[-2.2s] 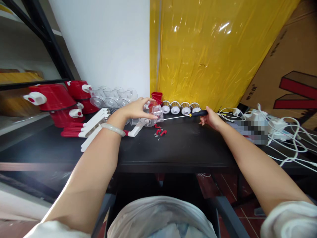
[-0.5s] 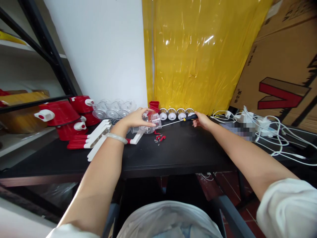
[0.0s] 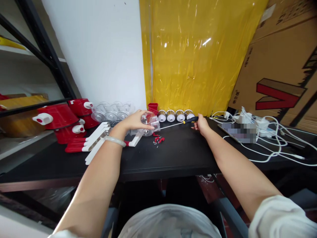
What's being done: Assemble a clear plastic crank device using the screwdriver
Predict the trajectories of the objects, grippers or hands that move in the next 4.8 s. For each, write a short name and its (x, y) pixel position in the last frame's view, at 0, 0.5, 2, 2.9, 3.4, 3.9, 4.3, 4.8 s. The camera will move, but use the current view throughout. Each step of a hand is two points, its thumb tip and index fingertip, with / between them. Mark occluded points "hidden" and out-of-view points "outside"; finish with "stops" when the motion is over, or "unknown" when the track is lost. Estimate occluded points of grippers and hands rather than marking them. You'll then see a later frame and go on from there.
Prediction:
left hand: (153, 129)/(153, 115) (153, 128)/(153, 115) (151, 130)/(152, 114) (152, 116)/(145, 113) stops
right hand: (198, 114)/(195, 119) (195, 116)/(194, 120) stops

